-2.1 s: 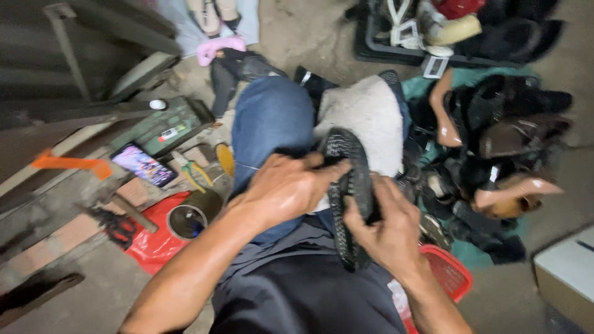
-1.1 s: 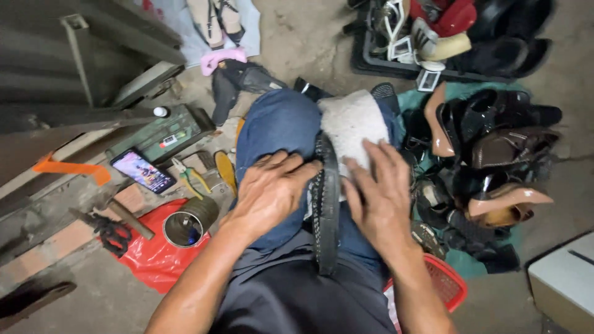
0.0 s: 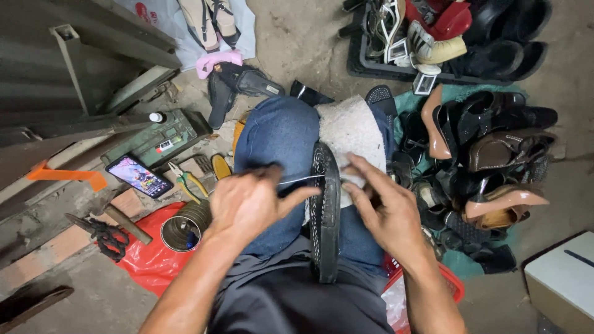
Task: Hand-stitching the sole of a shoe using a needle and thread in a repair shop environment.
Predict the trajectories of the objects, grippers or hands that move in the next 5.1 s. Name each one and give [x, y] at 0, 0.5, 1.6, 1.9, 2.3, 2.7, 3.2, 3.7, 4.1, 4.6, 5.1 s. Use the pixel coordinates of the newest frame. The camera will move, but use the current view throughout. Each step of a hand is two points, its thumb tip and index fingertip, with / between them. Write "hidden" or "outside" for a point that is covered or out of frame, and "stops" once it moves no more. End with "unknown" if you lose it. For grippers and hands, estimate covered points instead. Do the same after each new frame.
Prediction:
black sandal with white stitching: [325, 212] [325, 212] [335, 211] [337, 217] [331, 219] [331, 219] [331, 218] [334, 217] [332, 214] [359, 213] [359, 212]
wooden-handled stitching awl: [271, 183] hidden [302, 193] [244, 210] [135, 243] [214, 224] [302, 203] [301, 196] [300, 190] [319, 192] [322, 190]
white thread: [299, 179] [312, 179] [330, 168] [339, 172] [244, 186] [298, 175] [269, 177] [266, 180] [284, 181] stops
left hand: [312, 196]/[280, 188] [293, 189]/[282, 195] [319, 187]/[317, 184] [321, 190]/[319, 189] [142, 200]/[133, 224] [243, 189]/[246, 175] [307, 203]/[323, 182] [314, 201]/[329, 178] [304, 210]/[312, 180] [315, 219]/[338, 192] [319, 218]/[342, 187]
right hand: [346, 188]/[347, 154] [373, 226]/[367, 227] [349, 203]/[360, 213] [347, 204]/[360, 214] [366, 205]/[364, 206] [377, 195]/[384, 183] [370, 203]/[369, 223] [388, 224]/[386, 234] [327, 225]/[345, 195] [374, 218]/[372, 207] [375, 219]/[370, 203]

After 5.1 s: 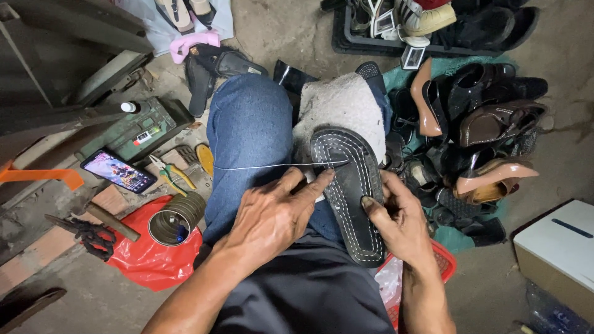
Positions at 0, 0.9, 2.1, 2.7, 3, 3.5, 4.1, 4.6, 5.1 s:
black sandal with white stitching: [351, 195] [345, 195] [322, 190] [316, 190] [314, 191] [312, 189] [318, 193] [309, 207] [306, 209]
wooden-handled stitching awl: [311, 174] [307, 175] [276, 180] [269, 180] [268, 180] [268, 178] [277, 174] [266, 177] [254, 180]
left hand: [310, 203]/[331, 170] [303, 205]/[326, 174] [140, 156]/[138, 148] [121, 175]/[77, 162] [109, 172]/[91, 174] [90, 180]/[94, 178] [211, 165]/[207, 144] [279, 180]/[285, 162] [294, 180]/[298, 177]
right hand: [367, 201]/[361, 185] [355, 204]/[358, 179] [319, 210]/[337, 171] [309, 215]/[333, 172] [306, 215]/[331, 172] [304, 212]/[329, 171] [319, 208]/[331, 175] [310, 213]/[325, 181] [355, 172]/[373, 145]

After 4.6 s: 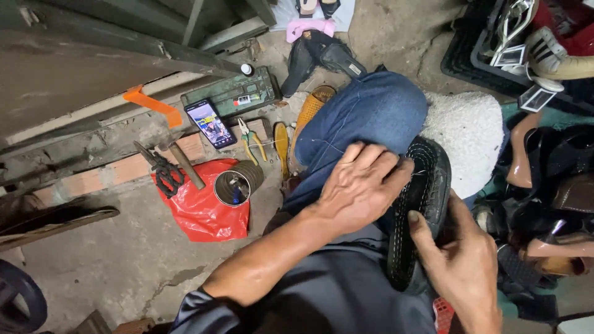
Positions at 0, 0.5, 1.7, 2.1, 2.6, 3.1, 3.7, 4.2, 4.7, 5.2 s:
black sandal with white stitching: [420, 212] [407, 212] [406, 212] [405, 213] [403, 215] [410, 211] [415, 206] [415, 206] [417, 205] [411, 210]
wooden-handled stitching awl: [369, 170] [357, 169] hidden hidden hidden hidden hidden hidden [385, 181] [389, 199]
white thread: [329, 144] [329, 144] [330, 146] [330, 146] [330, 145] [323, 144] [354, 177] [390, 169] [406, 176] [405, 178]
left hand: [397, 176]/[409, 161] [399, 182]/[404, 180] [397, 178]/[399, 181] [399, 177]/[403, 178] [395, 181]/[401, 181] [415, 190]/[390, 173] [362, 187]/[313, 178] [376, 168]/[355, 181] [401, 180]/[384, 183] [394, 183]/[386, 191]
right hand: [414, 218]/[432, 193] [482, 193]/[509, 172] [469, 226]/[462, 220] [440, 189]/[440, 174] [438, 203]/[445, 165] [442, 204]/[445, 163] [450, 197]/[457, 167] [496, 248]/[489, 260] [419, 213]/[453, 174] [421, 207]/[432, 185]

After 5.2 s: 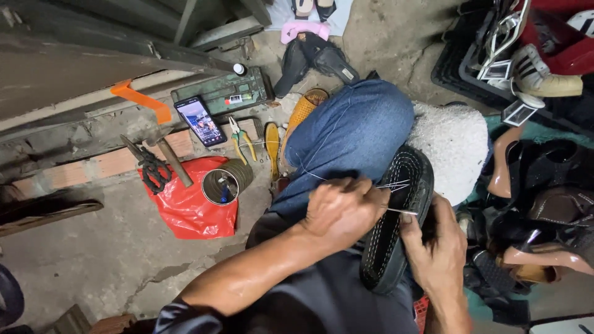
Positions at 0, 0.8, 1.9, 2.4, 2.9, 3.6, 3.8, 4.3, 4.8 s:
wooden-handled stitching awl: [377, 207] [350, 189] [389, 191] [364, 208] [370, 205] [378, 201] [380, 197] stops
white thread: [394, 186] [386, 180] [318, 173] [392, 193] [324, 156] stops
left hand: [383, 192]/[374, 199] [357, 193]/[360, 191] [384, 183]/[395, 170] [374, 216]/[376, 213] [225, 135]/[220, 124] [379, 204]/[400, 185] [384, 198]/[404, 181] [381, 194]/[404, 183] [379, 198]/[406, 187]
right hand: [408, 216]/[419, 195] [414, 216]/[418, 206] [414, 214]/[418, 208] [414, 215]/[420, 195] [415, 217]/[418, 205] [484, 233]/[499, 231] [445, 216]/[475, 198] [506, 251]/[481, 260] [452, 251]/[447, 260]

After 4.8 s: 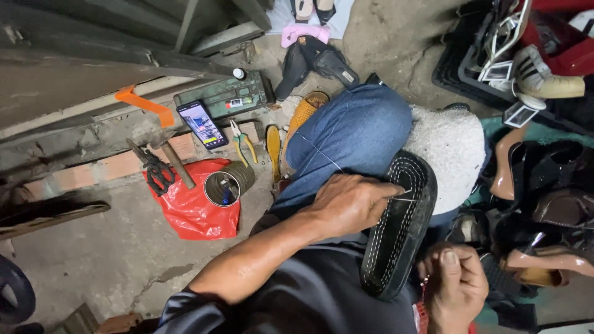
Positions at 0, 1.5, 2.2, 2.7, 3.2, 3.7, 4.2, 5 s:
black sandal with white stitching: [399, 224] [489, 225] [473, 229] [452, 231] [397, 234] [388, 236] [390, 230] [394, 228]
wooden-handled stitching awl: [381, 198] [412, 190] [403, 187] [371, 182] [343, 178] [341, 180] [342, 181] [329, 187]
left hand: [375, 199]/[403, 188] [404, 210]/[434, 199] [399, 205]/[431, 192] [406, 201]/[445, 193] [403, 187]/[391, 176] [381, 198]/[387, 198] [378, 197]/[393, 190] [398, 215]/[385, 198]
right hand: [449, 253]/[444, 261] [466, 242]/[461, 256] [444, 251]/[453, 240] unknown

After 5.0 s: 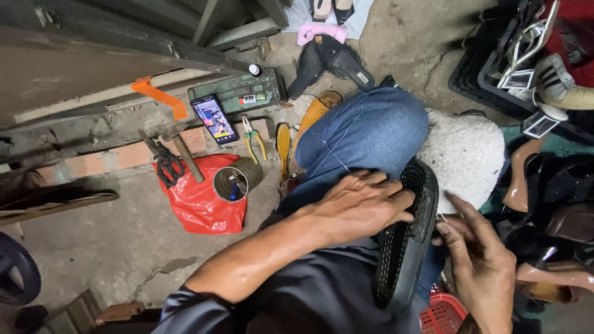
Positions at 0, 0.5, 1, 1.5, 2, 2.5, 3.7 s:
wooden-handled stitching awl: [341, 189] [332, 192] [359, 203] [390, 214] [390, 210] [399, 207] [388, 217]
white thread: [334, 155] [366, 190] [402, 182] [404, 200] [407, 201] [415, 196] [321, 183]
left hand: [410, 221]/[397, 204] [363, 209]/[319, 192] [381, 199]/[371, 199] [399, 221]/[389, 217] [390, 204]/[377, 213] [400, 222]/[403, 220] [378, 206]/[387, 212]
right hand: [441, 229]/[452, 197] [440, 231]/[434, 218] [486, 277]/[481, 276] [413, 241]/[437, 206] [417, 243]/[432, 219] [422, 244]/[433, 218] [477, 256]/[473, 275]

